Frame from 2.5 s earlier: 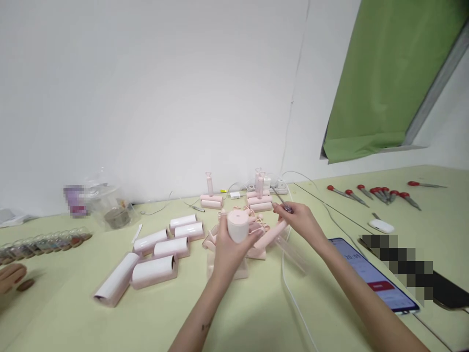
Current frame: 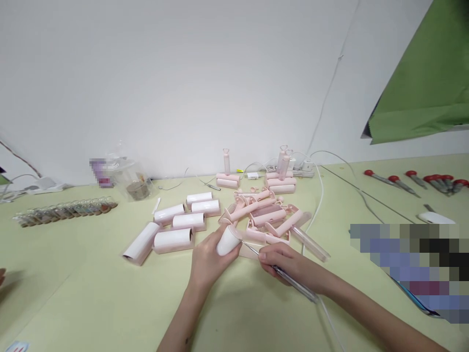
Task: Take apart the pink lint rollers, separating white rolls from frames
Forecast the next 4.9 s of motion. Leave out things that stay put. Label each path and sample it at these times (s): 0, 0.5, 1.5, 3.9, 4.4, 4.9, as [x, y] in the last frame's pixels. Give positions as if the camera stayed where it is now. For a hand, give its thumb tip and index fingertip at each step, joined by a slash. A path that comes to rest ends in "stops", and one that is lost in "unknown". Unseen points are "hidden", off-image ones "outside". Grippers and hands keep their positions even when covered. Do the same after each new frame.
white lint roll: [228, 241] [228, 241] [247, 224] [220, 244] stops
translucent pink roller handle: [310, 243] [310, 243] hidden [297, 224] hidden hidden
pink roll end plug: [234, 233] [235, 231] [267, 216] hidden hidden hidden
left hand: [235, 243]/[231, 222] [234, 243]/[229, 223] [260, 233]/[256, 213] [203, 267]/[206, 263] [222, 208]/[223, 200] [238, 203]/[236, 193]
right hand: [258, 254]/[276, 276] [259, 252]/[276, 271] [260, 221]/[256, 224] [297, 228]/[291, 227] [272, 207]/[260, 203] [282, 165]/[287, 161]

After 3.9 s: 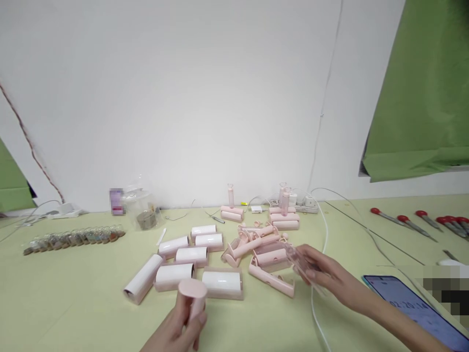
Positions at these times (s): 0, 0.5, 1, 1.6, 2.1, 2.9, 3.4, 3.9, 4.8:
metal pry tool: hidden hidden hidden hidden [286, 255] [309, 247] [308, 246] [293, 238] [282, 243]
white lint roll: [222, 284] [222, 284] [222, 284] [221, 268] [208, 269] stops
white lint roll: hidden hidden hidden [284, 212] [219, 265] [253, 303] [253, 303] [267, 311] [256, 279]
pink roller frame: hidden hidden hidden [290, 203] [232, 261] [267, 308] [267, 308] [272, 297] [256, 263]
clear roller cover: [223, 294] [223, 294] [223, 294] [223, 278] [212, 277] stops
clear roller cover: hidden hidden hidden hidden [217, 272] [248, 311] [258, 314] [267, 318] [256, 288]
translucent pink roller handle: [284, 200] [284, 200] [287, 194] [310, 188] [302, 215] [285, 277] [283, 311] [258, 270] [264, 253]
pink handle cap with loop: hidden hidden hidden [327, 174] [319, 202] [303, 258] [309, 276] hidden hidden
left hand: [204, 306]/[207, 303] [225, 242]/[227, 233] [241, 237]/[240, 226] [224, 269]/[221, 244] [223, 258]/[228, 256] outside/[254, 267] [296, 325]/[274, 321] [269, 276]/[267, 258] [236, 273]/[218, 244]
right hand: [298, 267]/[293, 267] [276, 243]/[264, 238] [283, 200]/[288, 196] [303, 184]/[301, 189] [283, 261]/[280, 258] [297, 245]/[310, 263] [289, 256]/[299, 276] [289, 240]/[295, 240] [269, 243]/[274, 246]

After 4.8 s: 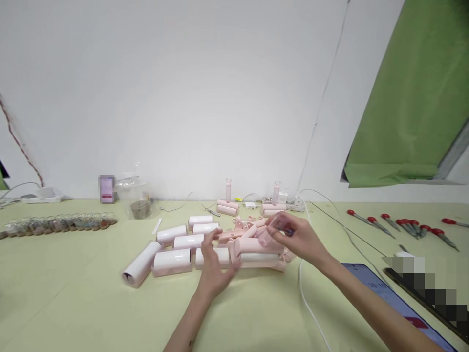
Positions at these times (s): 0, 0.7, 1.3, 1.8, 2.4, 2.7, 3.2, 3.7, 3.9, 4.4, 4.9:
metal pry tool: [282, 230] [293, 236] [302, 241] [282, 227] [254, 266] [258, 267] [260, 240] [249, 220] [241, 216] [241, 216] [255, 204]
white lint roll: [258, 260] [250, 255] [243, 301] [226, 271] [231, 262] [238, 266] [241, 237] [232, 246] [231, 248] [241, 253] [250, 235]
pink roller frame: [258, 246] [260, 250] [261, 303] [238, 269] [239, 252] [246, 256] [251, 227] [244, 245] [243, 245] [253, 252] [261, 235]
clear roller cover: [258, 267] [260, 281] stops
translucent pink roller handle: [270, 235] [293, 239] [282, 265] hidden hidden hidden hidden hidden hidden hidden hidden
left hand: [238, 257]/[220, 232] [236, 268]/[231, 239] [265, 295]/[257, 273] [234, 250]/[227, 241] [238, 263]/[235, 248] [246, 267]/[241, 251] [250, 235]/[239, 234] [242, 231]/[235, 230] [239, 229]/[235, 230] [247, 233]/[241, 231] [256, 220]/[247, 220]
right hand: [270, 229]/[274, 233] [293, 236]/[290, 235] [277, 241]/[274, 256] [278, 223]/[279, 223] [259, 270]/[252, 281] [263, 269]/[258, 284] [262, 236]/[261, 249] [240, 225]/[245, 232] [238, 224]/[248, 232] [239, 226]/[251, 229] [251, 213]/[261, 218]

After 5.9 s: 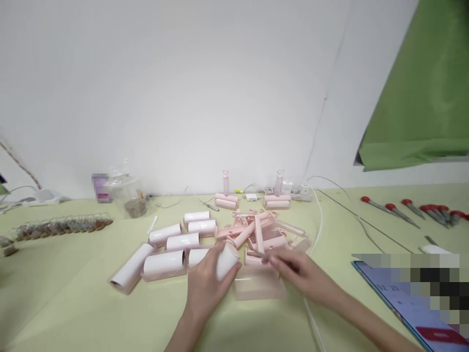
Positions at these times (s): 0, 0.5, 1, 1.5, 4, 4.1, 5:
metal pry tool: [260, 256] [265, 277] [268, 285] [274, 285] hidden hidden hidden
white lint roll: [226, 262] [231, 271] [233, 279] [230, 283] [265, 291] [268, 289] [166, 287]
clear roller cover: [259, 286] [259, 286] [259, 286] [259, 286] [269, 307] [271, 301] [151, 304]
pink roll end plug: [232, 249] [240, 259] [245, 269] [249, 269] hidden hidden hidden
left hand: [236, 265]/[228, 245] [241, 275]/[235, 250] [243, 282]/[241, 257] [243, 287]/[242, 262] [279, 320]/[277, 272] [272, 321]/[272, 273] [190, 271]/[168, 240]
right hand: [270, 255]/[269, 268] [278, 285]/[286, 307] [280, 285]/[281, 307] [285, 285]/[293, 314] unknown

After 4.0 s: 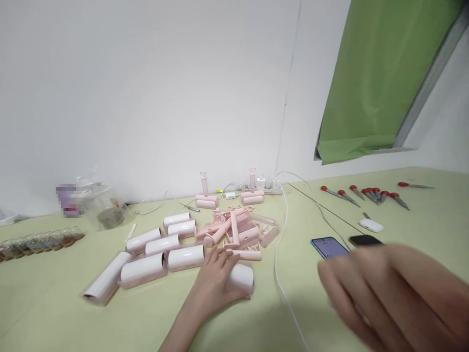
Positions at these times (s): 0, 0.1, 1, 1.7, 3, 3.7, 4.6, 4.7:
metal pry tool: hidden hidden hidden [244, 243] [273, 216] [265, 220] hidden hidden
white lint roll: [240, 279] [244, 277] [144, 291] stops
white lint roll: [206, 203] [206, 203] [200, 198] [205, 311] hidden [235, 290] [221, 265] [220, 285]
pink roller frame: [207, 198] [207, 198] [199, 191] [218, 305] hidden [238, 276] [236, 266] [231, 279]
clear roller cover: [243, 291] [246, 287] [130, 309] [147, 301] stops
clear roller cover: hidden hidden [198, 200] [198, 316] hidden [225, 297] hidden hidden
translucent pink roller handle: [204, 184] [204, 184] [208, 181] [223, 253] [247, 285] [235, 256] [256, 241] [244, 261]
pink handle cap with loop: [204, 174] [204, 174] [211, 172] [228, 239] [270, 238] hidden hidden hidden
left hand: [249, 299]/[248, 258] [245, 302]/[245, 260] [167, 270]/[144, 243] [223, 265]/[219, 268] [231, 301]/[230, 296] [228, 293]/[229, 248] [203, 249]/[219, 244] [216, 252]/[228, 253]

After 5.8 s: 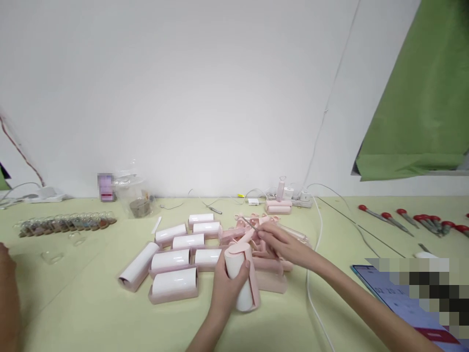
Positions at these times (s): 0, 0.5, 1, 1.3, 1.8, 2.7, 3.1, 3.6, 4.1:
metal pry tool: [251, 224] [263, 279] [269, 280] [269, 277] [280, 259] [293, 229] [267, 277] [267, 281] [288, 253]
white lint roll: [239, 280] [240, 270] [247, 276] [245, 274] [257, 296] [235, 266] [238, 271] stops
pink roller frame: [251, 276] [247, 259] [254, 267] [256, 256] [274, 288] [288, 246] [295, 252] stops
pink roll end plug: hidden hidden hidden [243, 266] [255, 267] [240, 257] [244, 262] [248, 264] [258, 274]
left hand: [247, 260]/[240, 251] [246, 272]/[239, 257] [252, 278]/[247, 265] [255, 271]/[245, 263] [279, 287]/[266, 273] [243, 267]/[235, 253] [246, 273]/[238, 259] stops
right hand: [258, 236]/[255, 246] [270, 285]/[268, 303] [272, 285]/[271, 305] [272, 279]/[272, 303] [270, 273]/[264, 262] [290, 228]/[288, 228] [277, 280]/[275, 296] [277, 282]/[275, 301] [296, 258]/[296, 274]

